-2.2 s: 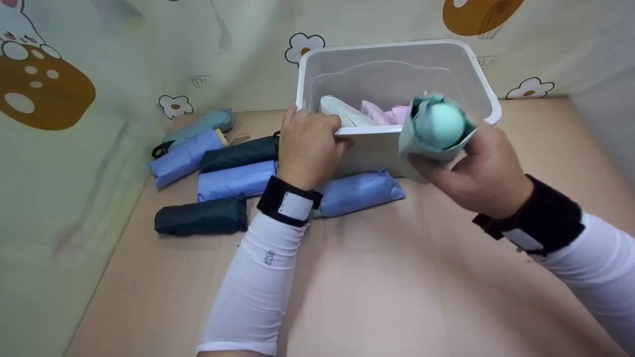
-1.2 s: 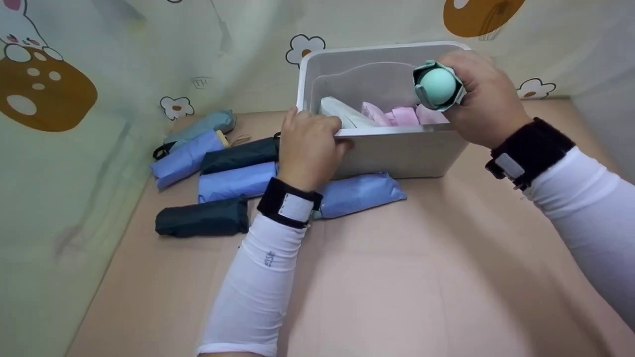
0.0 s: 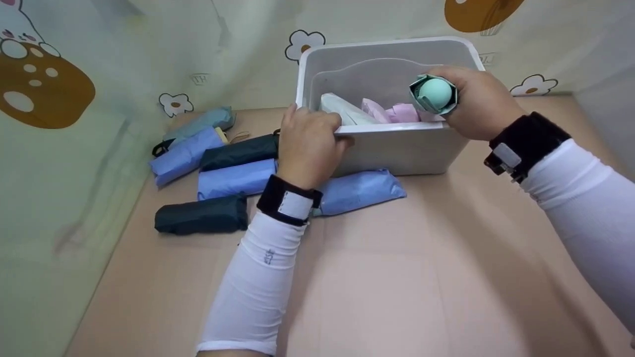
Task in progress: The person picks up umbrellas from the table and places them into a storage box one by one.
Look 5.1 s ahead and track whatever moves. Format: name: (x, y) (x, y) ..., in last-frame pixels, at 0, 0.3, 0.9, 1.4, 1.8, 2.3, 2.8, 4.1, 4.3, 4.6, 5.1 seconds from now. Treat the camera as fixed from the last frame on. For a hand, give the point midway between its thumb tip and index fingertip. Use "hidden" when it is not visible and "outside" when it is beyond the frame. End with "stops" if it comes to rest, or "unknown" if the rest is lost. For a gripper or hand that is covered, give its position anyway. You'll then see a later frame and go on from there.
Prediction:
mint green folded umbrella: (433, 97) (435, 99) (435, 100) (433, 100) (426, 100) (428, 100) (424, 108) (379, 120) (390, 119) stops
light blue folded umbrella: (360, 191) (360, 191) (360, 191) (360, 191) (360, 191) (360, 191) (360, 191) (360, 191) (360, 191) (360, 191) (340, 197)
right hand: (428, 101) (432, 99) (434, 101) (431, 103) (427, 104) (434, 103) (435, 108) (373, 100) (375, 102) (363, 162) (328, 202)

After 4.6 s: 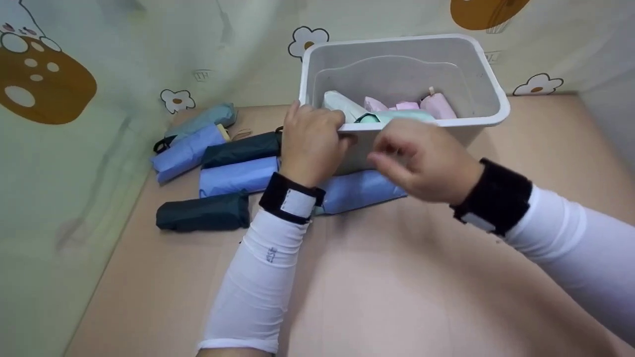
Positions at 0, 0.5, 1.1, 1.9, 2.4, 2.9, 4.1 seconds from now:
light blue folded umbrella: (359, 191) (343, 196) (359, 193) (381, 210) (386, 202) (398, 188) hidden
right hand: (368, 161) (331, 201) (324, 205) (360, 222) (391, 205) (413, 200) unknown

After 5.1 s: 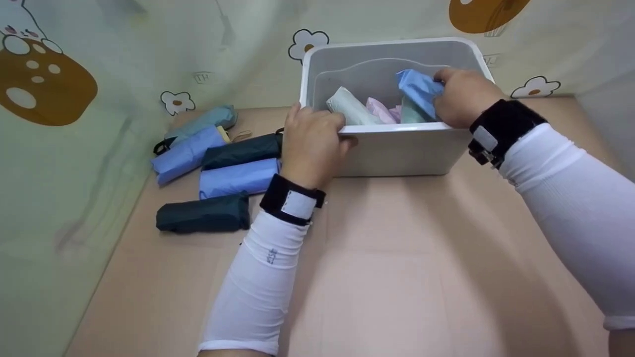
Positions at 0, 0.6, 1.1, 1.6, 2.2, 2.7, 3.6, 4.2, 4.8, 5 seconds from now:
left hand: (344, 139) (343, 139) (344, 138) (343, 138) (344, 137) (343, 139) (342, 138) (342, 139) (267, 172) (260, 189)
right hand: (433, 87) (432, 88) (430, 86) (436, 80) (460, 86) (469, 86) (478, 94) stops

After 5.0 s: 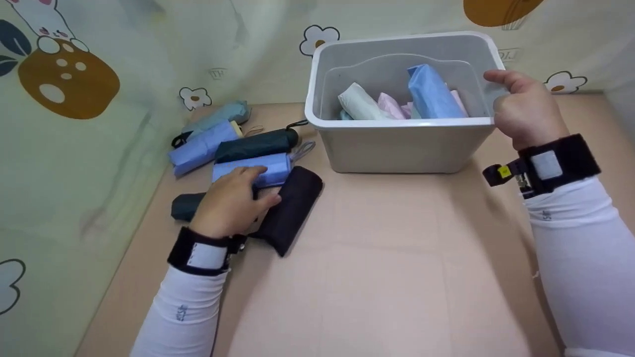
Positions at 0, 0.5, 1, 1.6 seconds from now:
left hand: (268, 182) (289, 205) (291, 207) unknown

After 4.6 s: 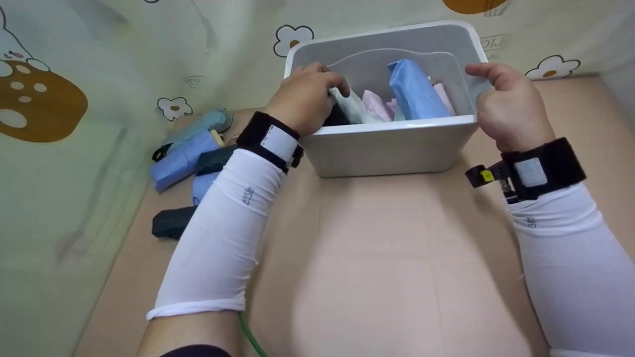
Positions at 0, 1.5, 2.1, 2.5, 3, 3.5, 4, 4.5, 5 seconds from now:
dark green folded umbrella: (172, 222) (172, 222) (203, 220) (201, 221) (200, 222) (199, 224) (199, 226) (198, 226) (232, 214)
left hand: (336, 99) (241, 177) (233, 210) (231, 214) (226, 218) (224, 222) (224, 226) (222, 224) (228, 216)

